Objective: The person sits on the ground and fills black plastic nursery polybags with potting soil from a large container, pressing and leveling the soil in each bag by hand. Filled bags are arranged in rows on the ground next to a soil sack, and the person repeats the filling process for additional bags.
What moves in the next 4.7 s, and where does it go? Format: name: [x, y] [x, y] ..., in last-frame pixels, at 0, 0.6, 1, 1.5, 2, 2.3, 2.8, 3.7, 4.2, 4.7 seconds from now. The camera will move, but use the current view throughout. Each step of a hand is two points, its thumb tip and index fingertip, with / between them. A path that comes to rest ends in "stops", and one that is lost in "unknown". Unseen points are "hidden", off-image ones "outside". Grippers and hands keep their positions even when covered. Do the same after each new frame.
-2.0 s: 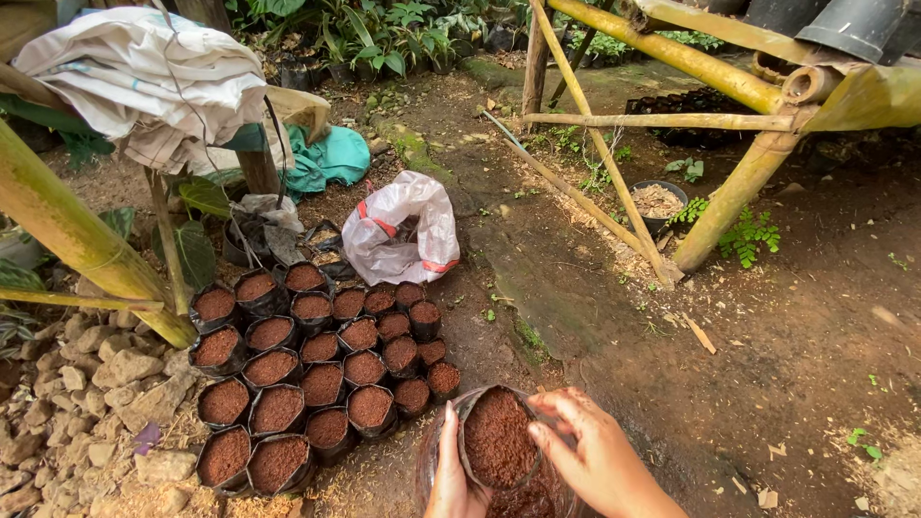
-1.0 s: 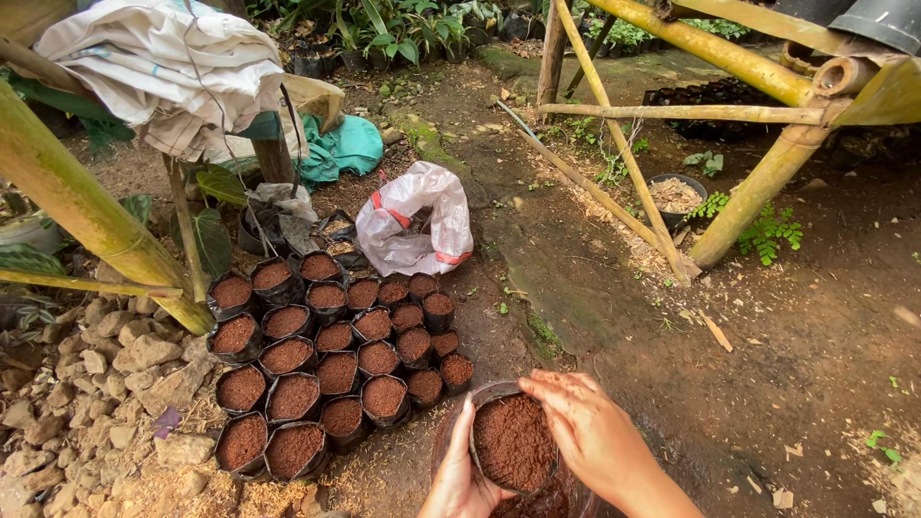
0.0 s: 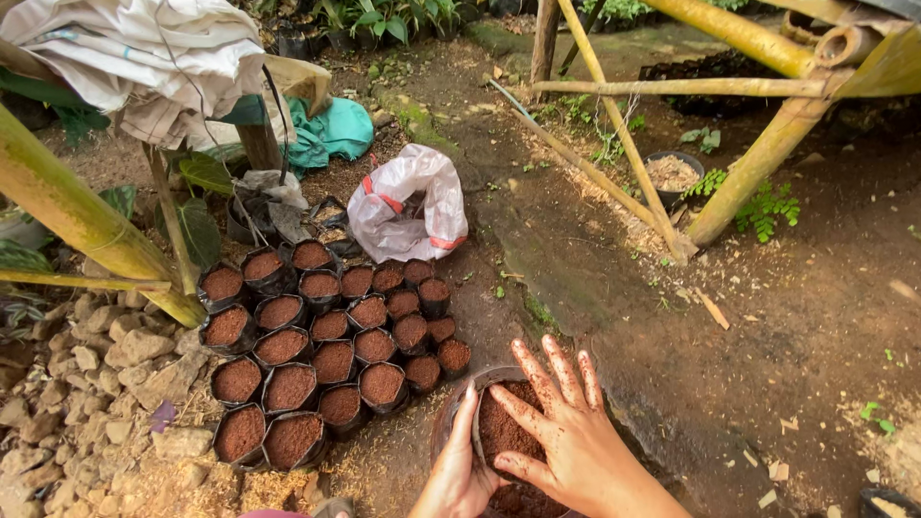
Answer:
left hand: [467, 391]/[507, 387] [454, 387]/[503, 389] [463, 390]/[510, 394] [462, 388]/[508, 391] [475, 395]/[523, 404] [464, 395]/[512, 396] [473, 399]/[514, 401] [470, 400]/[511, 398] [457, 390]/[496, 387] [462, 393]/[505, 390]
right hand: [498, 463]/[494, 390] [501, 510]/[480, 427] [514, 455]/[505, 387] [559, 406]/[570, 406] [549, 401]/[549, 384] [530, 434]/[522, 386] [509, 465]/[508, 390] outside/[496, 412] [511, 514]/[490, 429] [533, 414]/[537, 379]

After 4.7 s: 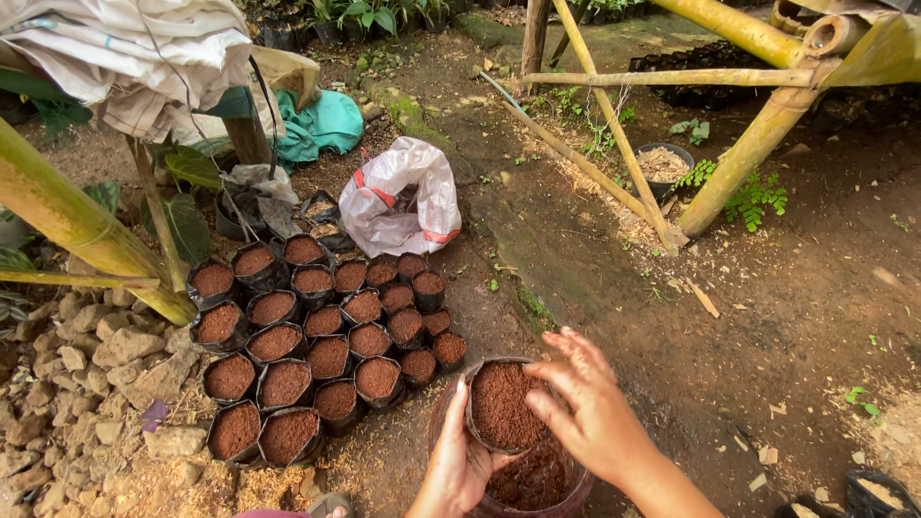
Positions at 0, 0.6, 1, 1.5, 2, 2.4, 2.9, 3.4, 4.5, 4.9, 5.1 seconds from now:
black polybag filled with soil: [508, 404] [520, 426] [501, 415] [487, 397] [486, 399] [483, 396] [497, 403] [487, 409] [518, 403] [523, 412] [521, 410]
left hand: [459, 383]/[502, 380] [468, 390]/[513, 393] [446, 382]/[498, 382] [429, 376]/[482, 375] [427, 375]/[472, 374] [424, 371]/[468, 372] [438, 376]/[492, 382] [430, 382]/[480, 384] [468, 378]/[518, 387] [477, 377]/[522, 388] [471, 377]/[515, 385]
right hand: [531, 402]/[533, 368] [531, 383]/[533, 370] [508, 436]/[493, 381] [547, 400]/[544, 394] [491, 473]/[477, 453] [482, 470]/[471, 451] [499, 425]/[493, 410] [487, 478]/[479, 467] [545, 402]/[530, 383] [534, 436]/[523, 410] [530, 427]/[521, 405]

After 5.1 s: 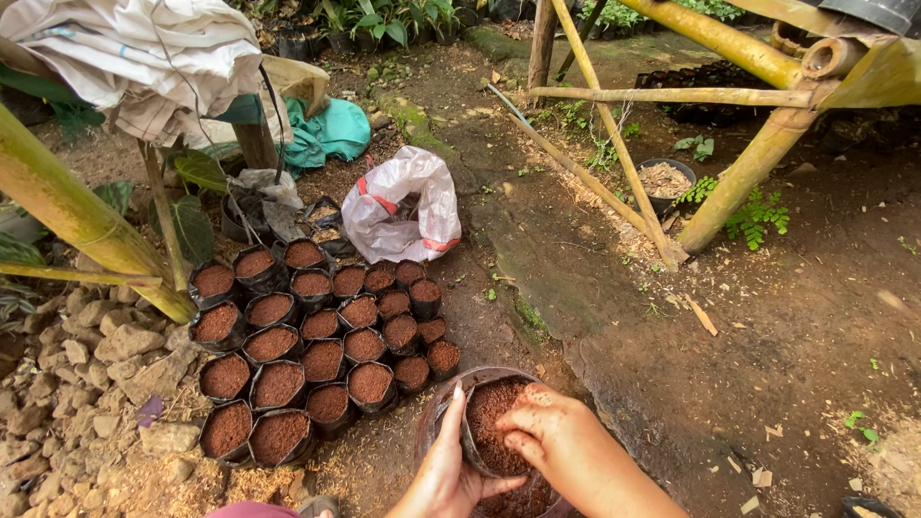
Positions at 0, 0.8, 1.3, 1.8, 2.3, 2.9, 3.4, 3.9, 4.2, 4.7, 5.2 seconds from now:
black polybag filled with soil: [505, 424] [481, 405] [488, 409] [491, 414] [495, 421] [492, 419] [491, 417] [491, 414] [503, 426] stops
left hand: [456, 389]/[501, 398] [430, 374]/[475, 387] [434, 378]/[485, 392] [440, 379]/[493, 391] [446, 382]/[495, 396] [442, 381]/[493, 395] [438, 378]/[481, 388] [438, 378]/[485, 389] [454, 384]/[501, 396] stops
right hand: [510, 442]/[503, 420] [523, 454]/[486, 419] [535, 452]/[490, 440] [491, 486]/[467, 436] [482, 501]/[465, 416] outside/[462, 442] [517, 485]/[496, 442] [511, 486]/[487, 416] [489, 494]/[470, 407] [480, 510]/[466, 409] [475, 504]/[475, 398]

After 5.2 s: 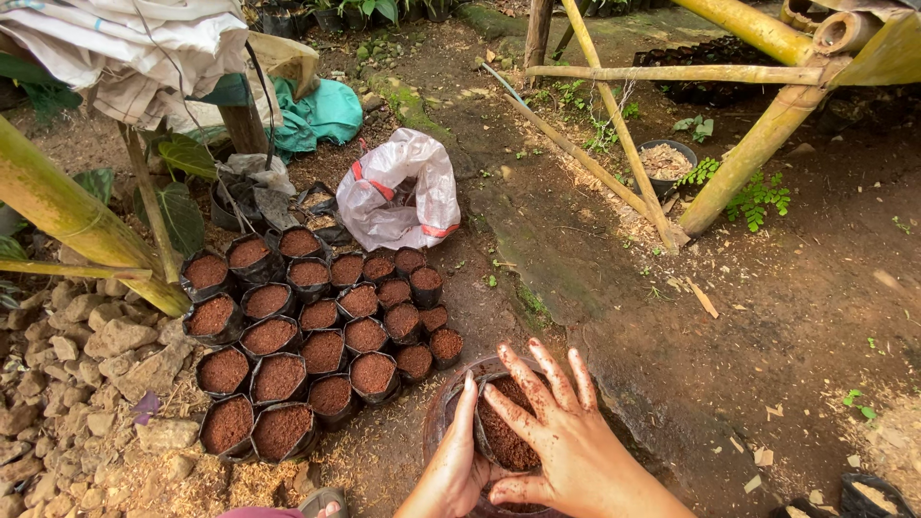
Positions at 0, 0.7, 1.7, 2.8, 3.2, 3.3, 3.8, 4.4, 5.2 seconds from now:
black polybag filled with soil: [514, 422] [508, 412] [521, 419] [492, 399] [470, 378] [465, 375] [473, 377] [483, 389] [506, 407]
left hand: [466, 379]/[508, 383] [451, 372]/[499, 377] [468, 383]/[517, 389] [438, 367]/[471, 365] [409, 361]/[442, 350] [403, 362]/[437, 350] [414, 373]/[434, 356] [424, 371]/[463, 360] [449, 369]/[486, 372]
right hand: [492, 497]/[488, 389] [514, 478]/[498, 391] [553, 384]/[563, 379] [497, 425]/[487, 356] [527, 367]/[511, 337] [525, 377]/[509, 348] [497, 421]/[506, 362] [511, 417]/[516, 360] [511, 423]/[512, 360]

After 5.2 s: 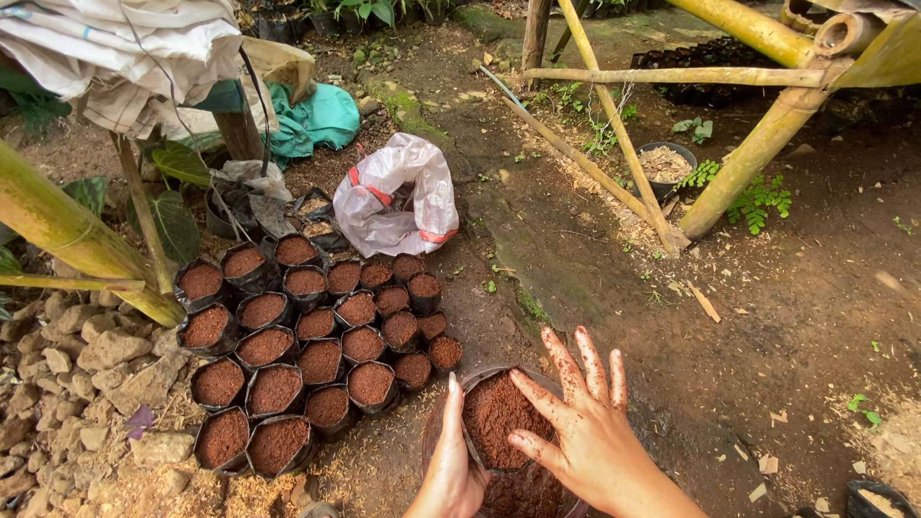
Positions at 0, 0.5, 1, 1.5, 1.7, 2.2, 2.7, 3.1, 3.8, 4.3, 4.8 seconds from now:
left hand: [448, 380]/[486, 382] [452, 381]/[494, 380] [466, 382]/[508, 386] [457, 384]/[505, 389] [458, 386]/[505, 391] [451, 383]/[494, 386] [445, 381]/[490, 384] [448, 378]/[493, 384] [442, 378]/[488, 386] [450, 378]/[494, 383] [442, 376]/[483, 385]
right hand: [512, 438]/[513, 373] [518, 436]/[511, 378] [500, 456]/[503, 382] [492, 470]/[491, 395] [489, 474]/[488, 398] [478, 509]/[468, 421] [494, 497]/[489, 400] [478, 514]/[469, 410] outside/[470, 439] [499, 500]/[475, 413] outside/[464, 447]

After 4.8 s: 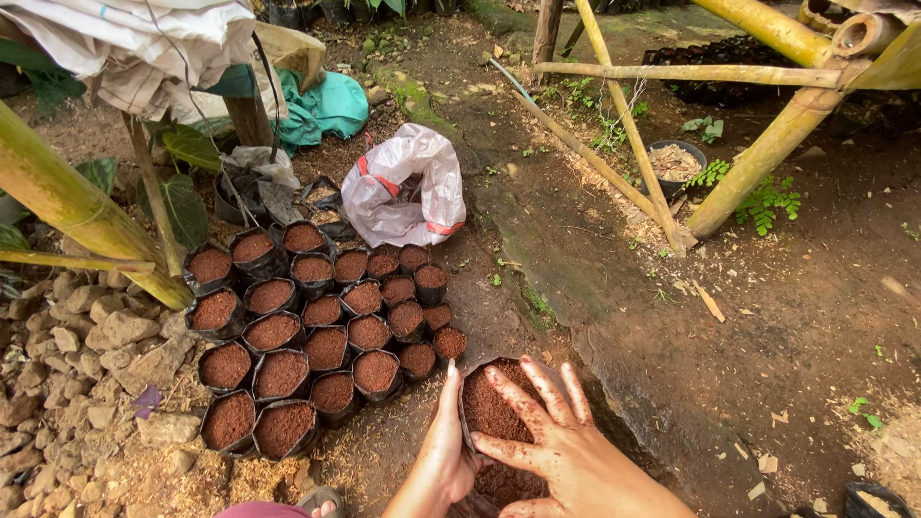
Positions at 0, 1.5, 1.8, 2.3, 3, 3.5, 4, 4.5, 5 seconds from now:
left hand: [449, 367]/[489, 377] [433, 370]/[459, 361] [441, 373]/[475, 367] [451, 374]/[494, 370] [440, 372]/[477, 371] [459, 375]/[494, 374] stops
right hand: [502, 515]/[472, 438] [503, 491]/[506, 396] [496, 484]/[491, 384] [481, 485]/[475, 384] [491, 508]/[466, 421] [506, 460]/[489, 381] [487, 496]/[475, 393] [512, 477]/[497, 384] [506, 458]/[502, 369]

